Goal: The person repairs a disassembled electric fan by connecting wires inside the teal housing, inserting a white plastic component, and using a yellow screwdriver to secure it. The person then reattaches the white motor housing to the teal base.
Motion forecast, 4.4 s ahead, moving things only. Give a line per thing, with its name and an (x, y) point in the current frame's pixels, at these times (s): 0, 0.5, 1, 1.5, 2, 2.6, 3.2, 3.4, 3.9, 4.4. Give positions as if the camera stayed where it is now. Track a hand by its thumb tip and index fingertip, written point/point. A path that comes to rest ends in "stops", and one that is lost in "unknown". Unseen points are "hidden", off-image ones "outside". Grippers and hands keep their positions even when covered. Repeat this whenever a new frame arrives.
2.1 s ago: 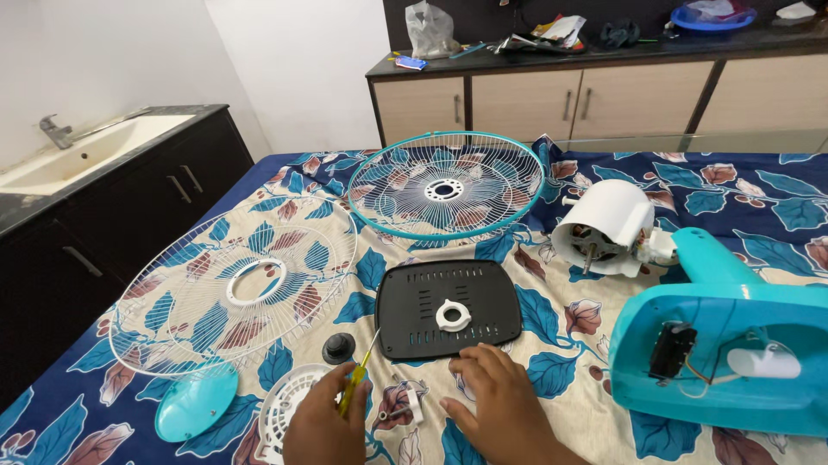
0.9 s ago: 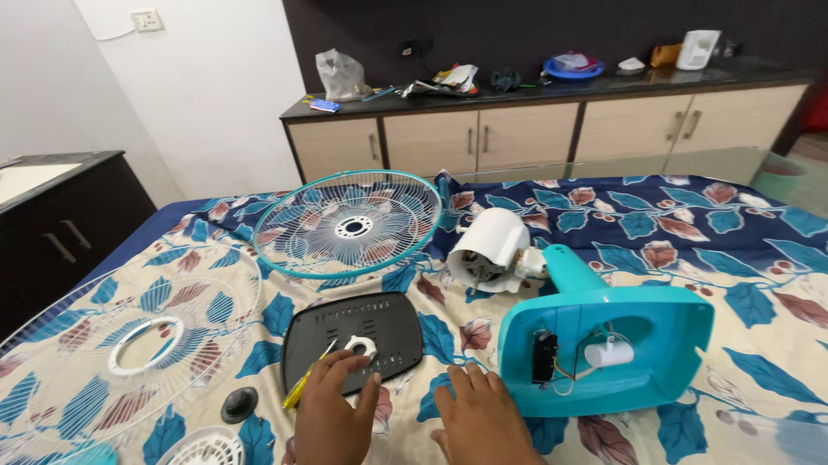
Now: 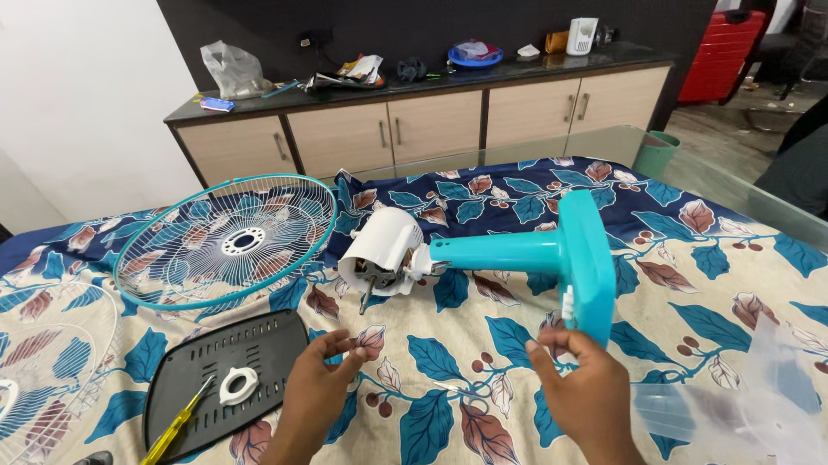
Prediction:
teal fan base with white motor housing: (507, 253) (507, 253) (503, 257) (492, 279) (488, 281) (496, 279) (501, 280) (500, 282) (500, 282) (515, 277)
left hand: (361, 348)/(353, 338) (360, 282)/(363, 294) (369, 275)/(380, 298) (358, 354)/(384, 374) (360, 380)/(379, 398) (369, 382)/(392, 392) (367, 368)/(388, 382) (368, 368)/(390, 380) (379, 374)/(391, 385) outside
right hand: (529, 350)/(544, 341) (486, 381)/(500, 359) (484, 376)/(500, 362) (491, 371)/(506, 367) (477, 389)/(489, 378) (483, 279)/(474, 292) (481, 280)/(475, 286) (482, 280)/(475, 289) (479, 309)/(480, 316) outside/(273, 464)

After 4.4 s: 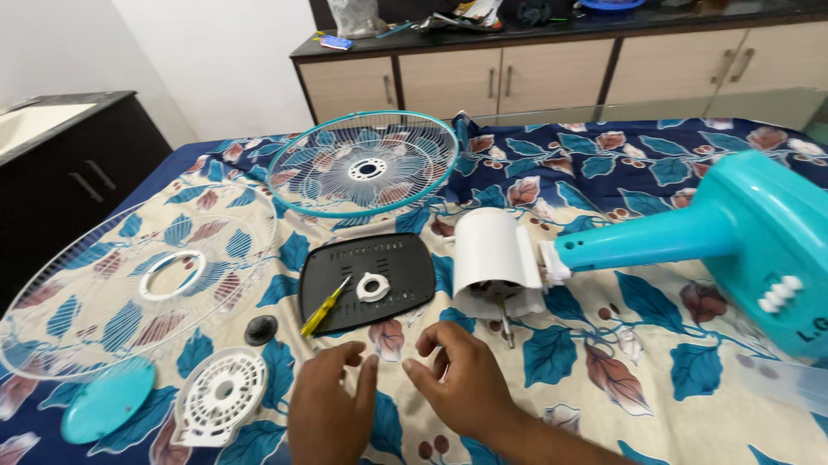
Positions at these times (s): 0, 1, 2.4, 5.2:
teal fan base with white motor housing: (640, 240) (640, 240) (640, 240) (661, 242)
round white perforated motor cover: (222, 393) (190, 385) (191, 397) hidden
left hand: (374, 360)/(358, 346) (183, 422)/(171, 401) (309, 398)/(300, 391) unknown
right hand: (408, 366)/(425, 351) (248, 416)/(250, 386) (359, 366)/(357, 359) (580, 246)/(573, 242)

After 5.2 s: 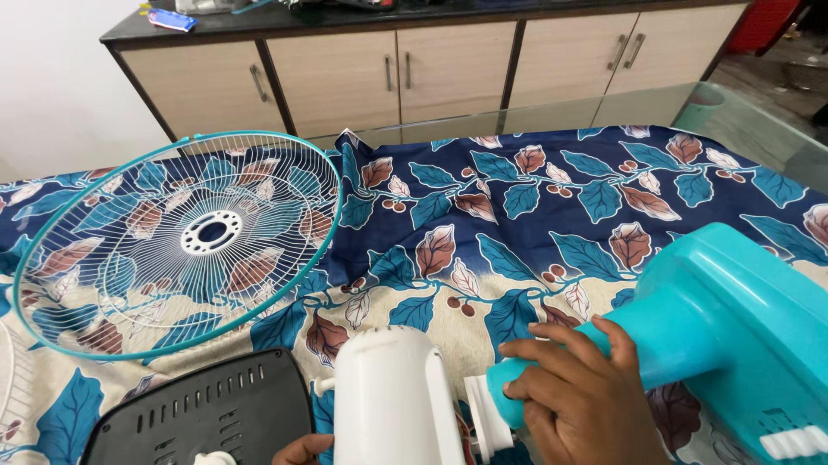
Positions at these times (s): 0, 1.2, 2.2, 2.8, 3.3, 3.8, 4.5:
teal fan base with white motor housing: (627, 349) (629, 412) (637, 416) (618, 403) (621, 403) (613, 391) (639, 411)
right hand: (529, 398)/(517, 394) outside (557, 423)/(542, 446) (524, 404)/(523, 423) (520, 416)/(520, 423) (525, 363)/(496, 370) (568, 409)/(517, 376)

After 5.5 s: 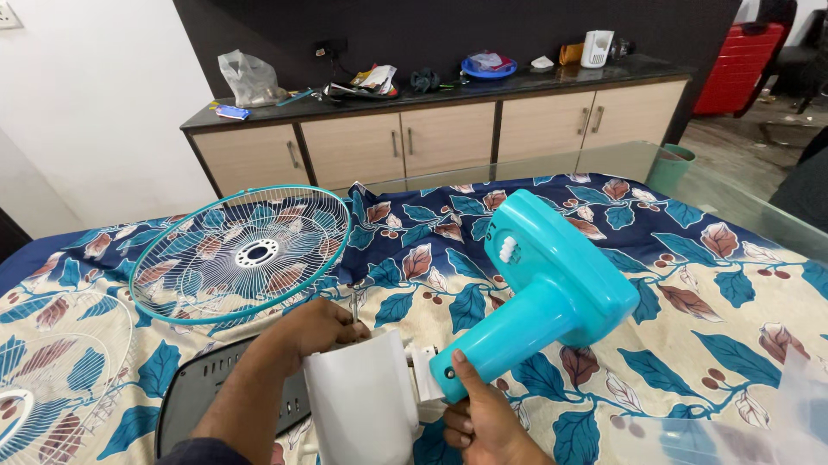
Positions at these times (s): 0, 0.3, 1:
teal fan base with white motor housing: (507, 336) (498, 334) (480, 331)
left hand: (358, 333)/(364, 338) (336, 301)/(347, 318) (346, 364)/(347, 361)
right hand: (458, 358)/(464, 384) (450, 353)/(453, 385) (431, 343)/(431, 377)

